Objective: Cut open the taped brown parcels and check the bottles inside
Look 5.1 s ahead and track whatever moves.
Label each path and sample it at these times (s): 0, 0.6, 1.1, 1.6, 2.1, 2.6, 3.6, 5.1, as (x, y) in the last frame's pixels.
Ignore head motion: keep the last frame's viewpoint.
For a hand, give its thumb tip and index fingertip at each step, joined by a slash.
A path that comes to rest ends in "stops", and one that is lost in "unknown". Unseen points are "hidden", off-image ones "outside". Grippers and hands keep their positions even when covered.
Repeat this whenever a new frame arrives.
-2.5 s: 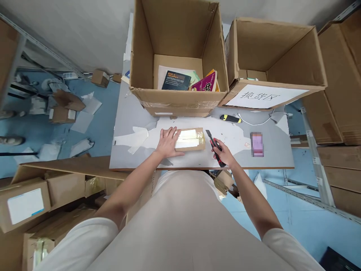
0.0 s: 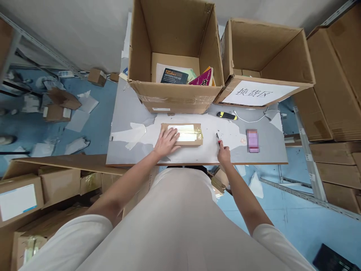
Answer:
red and black utility knife: (219, 142) (217, 149) stops
left hand: (180, 148)/(180, 135) (176, 156)/(179, 145) (174, 154)/(176, 143) (167, 145)/(165, 126) (159, 142)/(165, 128) (177, 141)/(174, 137) (173, 151)/(163, 126) (179, 143)/(172, 128)
right hand: (220, 150)/(222, 142) (188, 138)/(188, 124) (192, 118)/(195, 113) (199, 143)/(195, 137) (201, 149)/(192, 146) (193, 138)/(193, 139) (193, 133)/(192, 132) (186, 119)/(188, 89)

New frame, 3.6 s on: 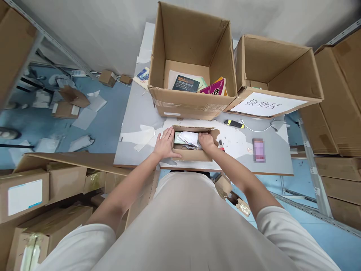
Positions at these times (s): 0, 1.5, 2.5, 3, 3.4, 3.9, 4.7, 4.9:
small taped brown parcel: (192, 143) (193, 134) (195, 125) stops
green and white product box: hidden (201, 117) (198, 153) (197, 151) (199, 152) (200, 151) stops
left hand: (182, 155)/(174, 130) (188, 147)/(182, 132) (197, 164)/(198, 143) (198, 160)/(197, 142) (199, 156)/(199, 144) (200, 160)/(200, 147) (186, 150)/(183, 137) (181, 150)/(184, 145)
right hand: (202, 138)/(201, 137) (204, 126)/(208, 98) (196, 164)/(201, 143) (199, 165)/(209, 148) (202, 160)/(197, 155) (202, 159)/(202, 154) (212, 161)/(212, 150) (215, 157)/(220, 142)

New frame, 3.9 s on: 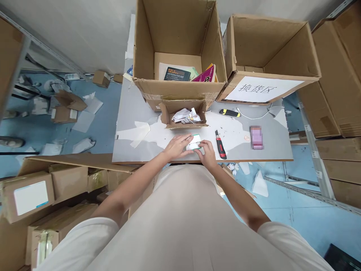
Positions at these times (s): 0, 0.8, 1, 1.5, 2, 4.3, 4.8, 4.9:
light blue bottle: hidden hidden hidden hidden (191, 143) (202, 113) stops
left hand: (193, 151)/(194, 138) (178, 142)/(175, 129) (174, 142)/(178, 137) (183, 145)/(186, 142) (182, 142)/(184, 130) (177, 132)/(188, 127) (198, 147)/(189, 127) (195, 144)/(187, 129)
right hand: (196, 150)/(196, 145) (206, 151)/(207, 140) (208, 146)/(213, 131) (193, 152)/(189, 138) (196, 150)/(197, 139) (221, 95)/(214, 79) (227, 90)/(223, 86) (229, 90)/(225, 85)

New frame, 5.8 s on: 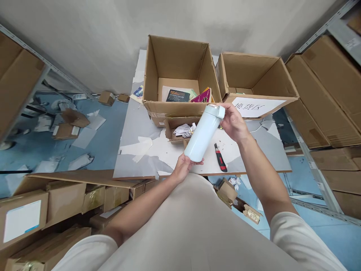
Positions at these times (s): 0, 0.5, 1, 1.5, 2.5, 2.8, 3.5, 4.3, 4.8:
small taped brown parcel: (180, 129) (180, 129) (180, 129) (180, 129) (180, 129) (180, 129) (180, 129) (187, 126) (186, 130)
green and white product box: hidden hidden (193, 151) (194, 153) (194, 155) (194, 156) (191, 152) (267, 75) (260, 83)
light blue bottle: (204, 133) (206, 131) (207, 137) (197, 152) (195, 155) hidden hidden hidden hidden
left hand: (187, 157)/(199, 153) (181, 148)/(197, 153) (195, 156)/(191, 141) (192, 160)/(192, 149) (192, 162)/(185, 147) (192, 164)/(192, 157) (180, 148)/(180, 137) (178, 142)/(181, 140) (179, 140)/(179, 135)
right hand: (231, 117)/(218, 108) (222, 116)/(222, 109) (219, 133)/(223, 127) (201, 160)/(198, 148) (201, 159)/(204, 147) (197, 165)/(195, 157) (191, 161)/(188, 149) (274, 67)/(291, 59) unknown

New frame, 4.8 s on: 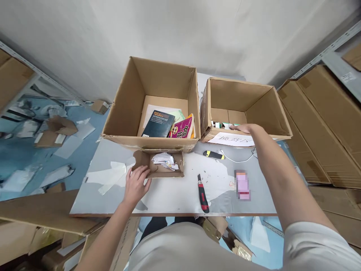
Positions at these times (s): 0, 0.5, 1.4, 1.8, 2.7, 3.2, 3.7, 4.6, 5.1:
small taped brown parcel: (161, 163) (161, 163) (166, 190) (164, 189) (164, 189) (241, 264) outside hidden hidden
green and white product box: (247, 120) (239, 130) hidden hidden hidden hidden hidden hidden hidden
white paper scrap: (113, 177) (113, 177) (113, 177) (118, 172) (147, 191) (219, 237) outside hidden hidden
left hand: (149, 178)/(151, 171) (144, 184)/(132, 169) (145, 203)/(145, 190) (128, 180)/(123, 172) (147, 192)/(146, 183) (219, 243)/(219, 227) (254, 268)/(247, 261) (124, 220)/(124, 207) outside

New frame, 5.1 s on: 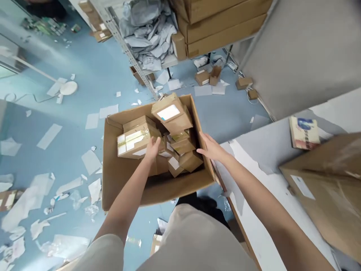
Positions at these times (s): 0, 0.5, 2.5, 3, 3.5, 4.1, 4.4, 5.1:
taped parcel with blue-striped label: (171, 113) (168, 111) (241, 158) stops
taped parcel with white label: (176, 121) (176, 121) (176, 121) (177, 119) (174, 121) (265, 167) (264, 184) (249, 177)
left hand: (160, 137)/(156, 136) (152, 109)/(157, 111) (178, 135)/(176, 135) unknown
right hand: (198, 147)/(199, 132) (176, 98)/(178, 97) (212, 124)/(212, 118) (182, 110)/(183, 110) unknown

